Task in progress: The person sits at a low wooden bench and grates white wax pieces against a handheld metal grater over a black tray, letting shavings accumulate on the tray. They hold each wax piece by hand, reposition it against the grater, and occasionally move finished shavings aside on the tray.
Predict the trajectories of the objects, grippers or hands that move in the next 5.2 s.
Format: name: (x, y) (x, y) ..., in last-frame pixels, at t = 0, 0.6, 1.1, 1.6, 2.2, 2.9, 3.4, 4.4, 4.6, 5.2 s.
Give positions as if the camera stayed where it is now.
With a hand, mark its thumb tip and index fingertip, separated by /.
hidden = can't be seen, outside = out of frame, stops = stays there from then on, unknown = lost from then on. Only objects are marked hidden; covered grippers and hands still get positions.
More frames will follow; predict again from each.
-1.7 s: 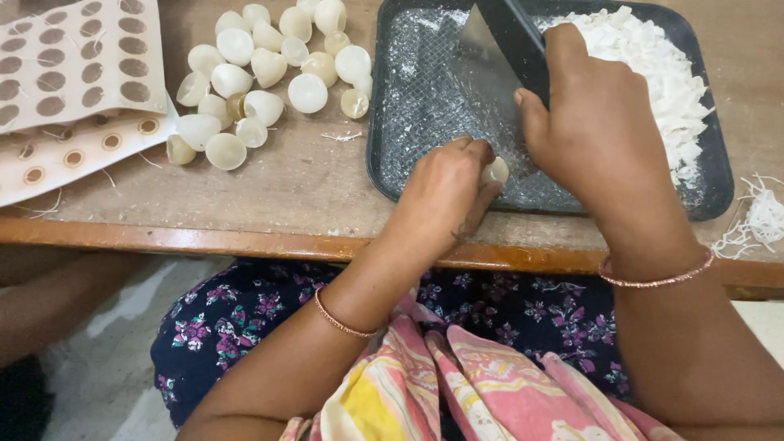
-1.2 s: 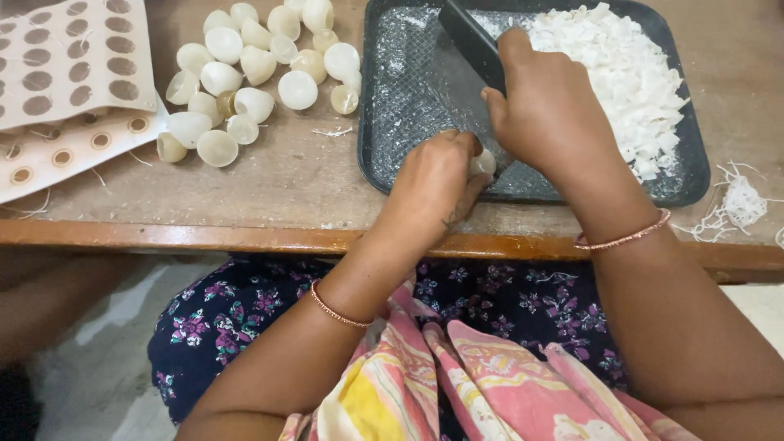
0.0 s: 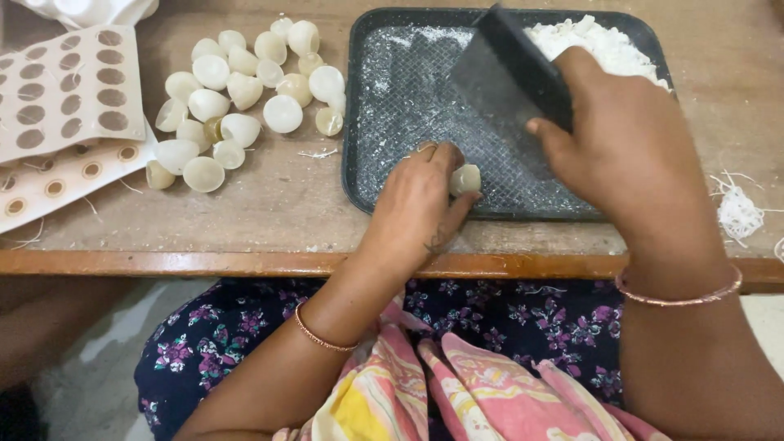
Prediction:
metal scraper with black handle: (512, 88) (461, 81) (442, 88) (462, 101) (484, 86) (460, 95) (462, 93) (460, 91) (454, 86) (477, 91)
left hand: (475, 192)/(459, 162) (468, 190)/(455, 173) (464, 190)/(453, 175) (470, 200)/(452, 174) (469, 192)/(464, 170) (468, 196)/(462, 183) (467, 195)/(460, 180) (472, 192)/(464, 180) stops
right hand: (537, 127)/(570, 90) (485, 129)/(518, 90) (469, 124)/(489, 79) (485, 135)/(508, 92) (499, 121)/(533, 82) (487, 137)/(515, 89) (488, 131)/(517, 91) (484, 121)/(507, 67) (480, 124)/(503, 83) (499, 134)/(531, 98)

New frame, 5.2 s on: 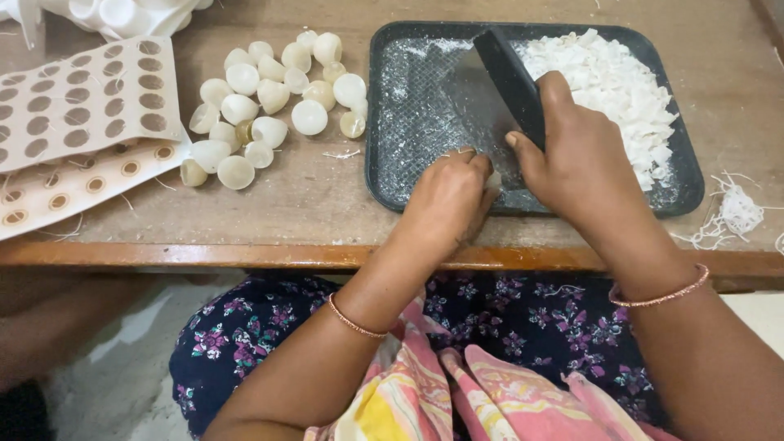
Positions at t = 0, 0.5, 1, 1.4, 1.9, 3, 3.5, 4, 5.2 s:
metal scraper with black handle: (492, 98) (471, 96) (441, 99) (538, 112) (544, 90) (467, 95) (508, 101) (509, 86) (491, 95)
small translucent wax piece: (492, 180) (491, 184) (481, 181) (472, 179) (479, 184) (487, 192) stops
left hand: (493, 184)/(482, 178) (492, 189)/(480, 179) (489, 190)/(477, 180) (467, 187)/(471, 161) (475, 192)/(481, 164) (488, 202)/(478, 187) stops
right hand: (513, 137)/(543, 103) (492, 122)/(507, 81) (472, 135)/(480, 93) (555, 125)/(575, 85) (549, 123)/(576, 91) (487, 132)/(506, 97) (528, 118)/(546, 95) (522, 118)/(553, 84) (507, 135)/(542, 101)

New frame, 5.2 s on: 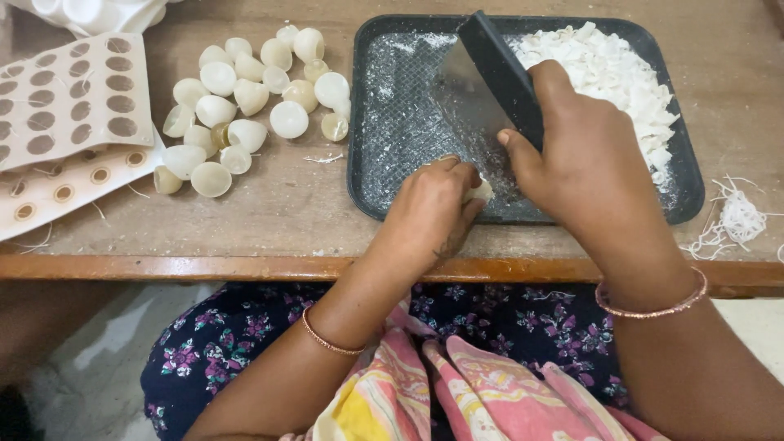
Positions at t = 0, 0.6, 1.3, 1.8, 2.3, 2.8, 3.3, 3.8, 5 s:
metal scraper with black handle: (486, 92) (469, 91) (475, 107) (431, 87) (547, 112) (511, 87) (470, 89) (445, 85) (463, 85)
left hand: (481, 201)/(473, 187) (479, 199)/(471, 189) (481, 196)/(472, 184) (477, 198)/(469, 184) (460, 193)/(470, 174) (479, 200)/(477, 176) stops
right hand: (504, 135)/(541, 100) (492, 123)/(515, 85) (498, 147)/(523, 110) (470, 120)/(474, 84) (569, 124)/(589, 89) (535, 127)/(561, 70) (497, 134)/(519, 87) (473, 127)/(487, 96) (488, 127)/(507, 83)

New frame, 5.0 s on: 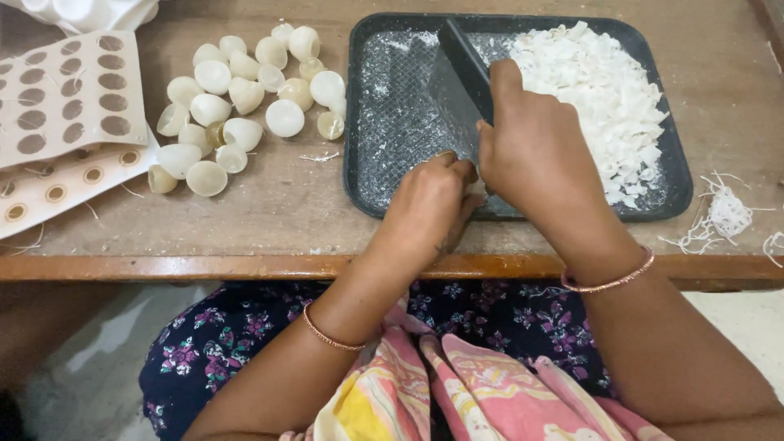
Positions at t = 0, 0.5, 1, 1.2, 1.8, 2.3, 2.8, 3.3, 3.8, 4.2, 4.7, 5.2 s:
metal scraper with black handle: (459, 86) (440, 87) (560, 90) (569, 83) (523, 156) (539, 105) (502, 101) (468, 109) (440, 108) (492, 127) (499, 154) (492, 101)
small translucent wax piece: (475, 189) (472, 185) (469, 181) (467, 189) (459, 215) (463, 208) (479, 208) (476, 209) (471, 211) (481, 213) stops
black plastic tray: (512, 116) (512, 116) (512, 116) (512, 116) (508, 130) (516, 136) stops
left hand: (477, 196)/(467, 186) (484, 203)/(475, 184) (466, 190)/(459, 175) (465, 200)/(457, 181) (457, 219)/(456, 205) (456, 216)/(459, 198) (482, 221)/(472, 202) (479, 220)/(470, 200) (478, 218)/(464, 204) (480, 223)/(474, 203) (479, 222)/(477, 202) (482, 226)/(482, 205)
right hand: (484, 126)/(502, 84) (473, 138)/(478, 93) (582, 104)/(606, 60) (595, 87)/(617, 41) (548, 168)/(560, 120) (562, 129)/(583, 79) (523, 136)/(548, 89) (495, 148)/(515, 104) (466, 148)/(480, 113) (514, 145)/(523, 105) (503, 158)/(546, 164) (503, 109)/(545, 85)

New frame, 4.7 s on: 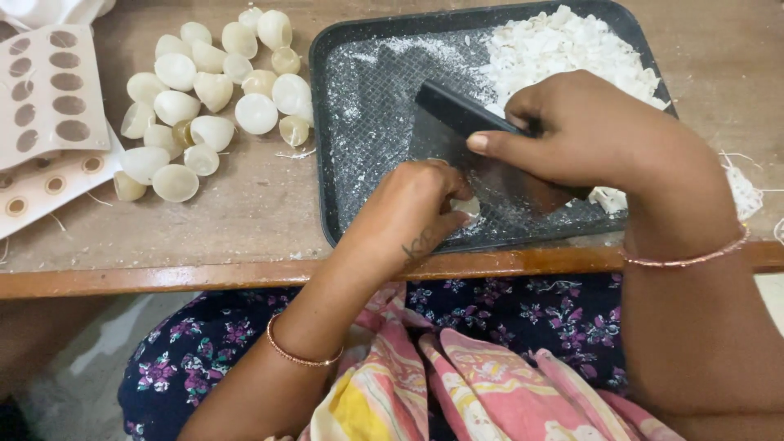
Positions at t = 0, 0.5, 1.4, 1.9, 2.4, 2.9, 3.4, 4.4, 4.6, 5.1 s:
metal scraper with black handle: (484, 145) (473, 90) (471, 90) (455, 99) (463, 93) (467, 93) (476, 91) (500, 95) (489, 100) (484, 104)
small translucent wax piece: (466, 207) (470, 209) (480, 213) stops
left hand: (466, 219)/(463, 197) (470, 222)/(469, 200) (474, 219)/(474, 204) (474, 217)/(470, 206) (476, 217)/(472, 205) stops
right hand: (488, 149)/(534, 154) (485, 97)/(529, 69) (487, 104)/(531, 72) (473, 120)/(507, 90) (476, 110)/(514, 81) (482, 112)/(521, 82) (491, 108)/(532, 80) (510, 95)/(553, 67) (500, 106)/(542, 80) (495, 110)/(535, 89)

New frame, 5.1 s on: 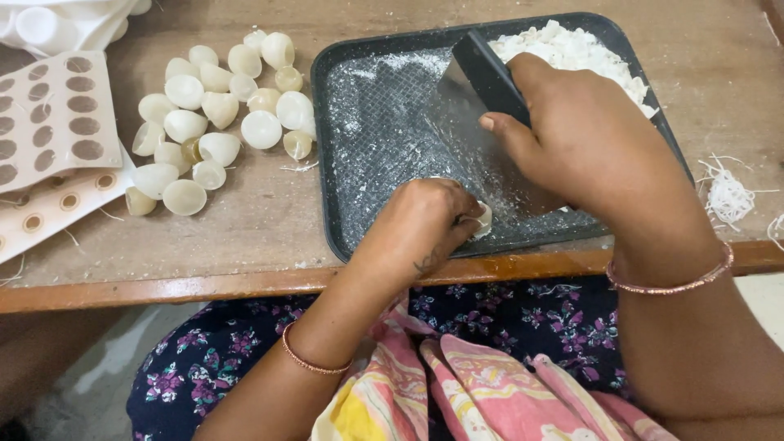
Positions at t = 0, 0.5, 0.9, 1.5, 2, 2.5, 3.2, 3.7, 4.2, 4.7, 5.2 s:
metal scraper with black handle: (480, 116) (466, 119) (431, 118) (480, 116) (488, 114) (482, 120) (495, 112) (484, 114) (432, 119) (529, 111) (497, 104)
right hand: (491, 122)/(528, 101) (475, 128)/(505, 102) (445, 154)/(468, 122) (492, 124)/(531, 96) (497, 115)/(535, 90) (490, 123)/(523, 94) (499, 112)/(531, 93) (495, 118)/(532, 96) (444, 148)/(473, 123) (539, 99)/(572, 79) (510, 99)/(539, 82)

